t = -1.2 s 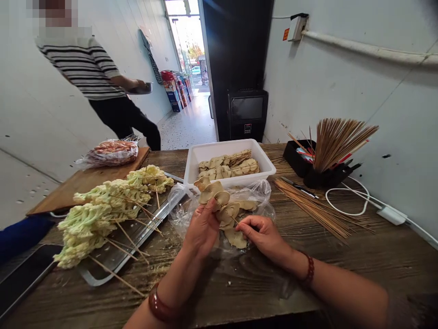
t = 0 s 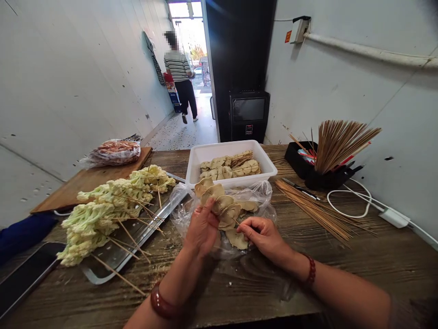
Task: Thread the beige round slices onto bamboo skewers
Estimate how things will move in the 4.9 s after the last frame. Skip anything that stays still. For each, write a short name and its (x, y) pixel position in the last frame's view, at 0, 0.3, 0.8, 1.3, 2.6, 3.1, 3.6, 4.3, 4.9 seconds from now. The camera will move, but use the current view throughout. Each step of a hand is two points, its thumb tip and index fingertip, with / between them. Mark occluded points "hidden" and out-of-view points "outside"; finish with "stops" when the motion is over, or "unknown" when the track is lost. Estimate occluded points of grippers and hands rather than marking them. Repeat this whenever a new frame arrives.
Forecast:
bamboo skewer loaded with beige slices: (219, 198) (218, 201) (219, 201) (217, 207) (217, 209) (220, 195) (218, 194) (216, 197) (217, 199)
left hand: (215, 196)/(218, 194) (211, 195)/(211, 192) (203, 192)/(206, 190) (196, 192)/(196, 190) (198, 192)/(196, 194) (222, 206)/(227, 200) (232, 205)/(231, 201) (218, 198)/(217, 194) (223, 201)/(220, 196)
right hand: (237, 225)/(237, 235) (236, 227)/(237, 237) (238, 226)/(238, 236) (236, 231)/(238, 242) (238, 234)/(239, 244) (241, 223)/(239, 232) (240, 224)/(240, 233) stops

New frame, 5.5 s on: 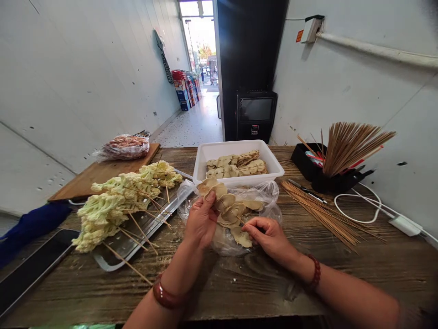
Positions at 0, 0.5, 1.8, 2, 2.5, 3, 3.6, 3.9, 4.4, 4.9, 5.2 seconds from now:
bamboo skewer loaded with beige slices: (223, 199) (224, 199) (224, 199) (223, 202) (228, 197) (228, 195) (237, 146) (223, 155) (223, 160) (222, 160) (225, 153)
left hand: (216, 192)/(216, 192) (218, 193)/(218, 191) (208, 189)/(209, 189) (209, 190)/(207, 189) (212, 189)/(228, 189) (213, 194)/(226, 191) (224, 204)/(235, 197) (224, 203)/(234, 197) (223, 202)/(235, 196) (222, 201)/(233, 196) (217, 197)/(226, 191)
right hand: (242, 225)/(244, 236) (243, 225)/(244, 236) (246, 222)/(244, 233) (247, 222)/(245, 233) (249, 217)/(245, 227) (254, 215)/(249, 218) (263, 151)/(262, 155) (246, 153)/(247, 157) (242, 163)/(242, 164) (243, 165)/(243, 168) (248, 159)/(247, 163)

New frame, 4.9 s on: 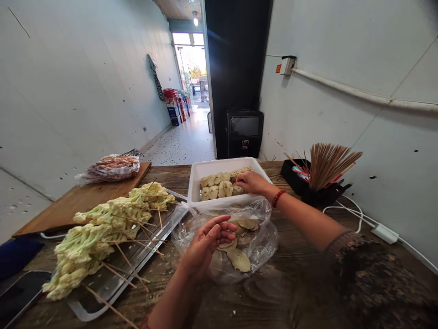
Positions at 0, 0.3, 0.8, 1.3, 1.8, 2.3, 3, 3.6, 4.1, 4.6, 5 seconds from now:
bamboo skewer loaded with beige slices: (218, 180) (221, 174) (205, 213) (202, 217) (204, 213) (219, 179) stops
left hand: (221, 225)/(231, 218) (216, 221)/(223, 213) (206, 221)/(207, 211) (209, 218)/(204, 210) (210, 221)/(208, 210) (216, 222)/(217, 210) (218, 224)/(222, 214) (214, 217)/(216, 211) (227, 224)/(227, 217) stops
right hand: (238, 184)/(238, 186) (243, 179)/(242, 183) (235, 223)/(234, 228) (235, 226)/(230, 229) (237, 221)/(233, 223) (249, 187)/(244, 188) (241, 186)/(238, 189) (252, 205)/(245, 206) (280, 221)/(273, 220) (301, 216)/(299, 217) (301, 211)/(295, 209)

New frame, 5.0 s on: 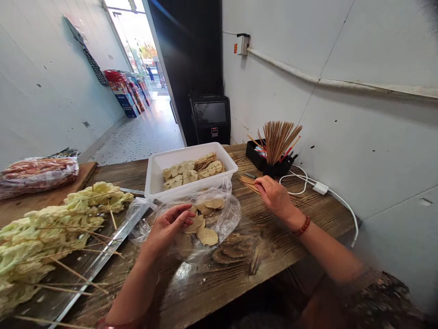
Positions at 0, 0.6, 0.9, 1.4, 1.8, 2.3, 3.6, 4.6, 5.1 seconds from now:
bamboo skewer: (264, 191) (228, 243) (233, 227) (238, 232) (238, 228) (236, 235) (234, 242) (232, 232) (232, 233)
beige round slice: hidden hidden hidden hidden (190, 220) (187, 211) (186, 210) (201, 222) (203, 224)
left hand: (190, 212)/(192, 206) (197, 220)/(199, 219) (192, 212)/(194, 216) (191, 222)/(194, 222) (189, 226)/(190, 225) (188, 216)/(186, 204) (183, 213)/(181, 201) (202, 221)/(201, 214) (204, 227)/(204, 219)
right hand: (257, 185)/(253, 185) (197, 226)/(200, 231) (211, 218)/(213, 223) (212, 217)/(210, 220) (214, 211)/(213, 214) (209, 220)/(209, 224) (208, 228)/(205, 234) (208, 219)/(206, 225) (209, 214)/(207, 220)

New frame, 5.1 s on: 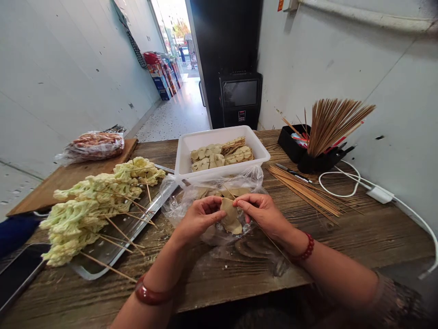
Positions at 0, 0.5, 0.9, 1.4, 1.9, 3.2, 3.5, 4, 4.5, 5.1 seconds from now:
bamboo skewer: (260, 228) (261, 227) (260, 229) (263, 233) (260, 230) (256, 235) (256, 236) (256, 237) (255, 234) (254, 232)
beige round slice: (228, 211) (215, 199) (213, 196) (215, 200) (222, 206) (212, 191) stops
left hand: (229, 214)/(228, 206) (214, 198)/(215, 196) (216, 201)/(215, 192) (219, 204)/(218, 191) (226, 212)/(225, 197) (210, 195)/(208, 189) (212, 196)/(209, 190) (211, 195)/(209, 189) (213, 196)/(210, 191) (213, 196)/(212, 193)
right hand: (236, 202)/(233, 208) (238, 201)/(235, 207) (234, 207)/(230, 213) (234, 210)/(227, 195) (231, 212)/(227, 204) (231, 215)/(224, 212) (230, 215)/(223, 212) (230, 215)/(223, 212) (230, 214)/(224, 212) (231, 214)/(227, 216)

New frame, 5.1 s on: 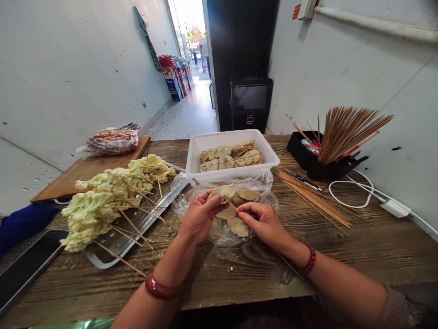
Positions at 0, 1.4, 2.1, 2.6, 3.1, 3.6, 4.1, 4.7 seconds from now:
bamboo skewer: (261, 235) (259, 234) (257, 233) (256, 232) (251, 235) (250, 233) (255, 230) (258, 217)
beige round slice: (224, 193) (226, 193) (228, 194) (229, 198) (223, 194) (228, 196) (232, 200) (240, 191)
left hand: (223, 196)/(222, 193) (223, 197)/(224, 194) (228, 198)/(226, 198) (223, 194)/(230, 192) (219, 192)/(224, 192) (228, 197)/(231, 199) (227, 195)/(230, 191) (223, 211)/(225, 210)
right hand: (239, 215)/(234, 216) (238, 213)/(234, 215) (237, 213)/(235, 216) (236, 210)/(237, 216) (235, 218)/(234, 225) (235, 217)/(235, 224) (239, 211)/(239, 218) (248, 204)/(248, 211)

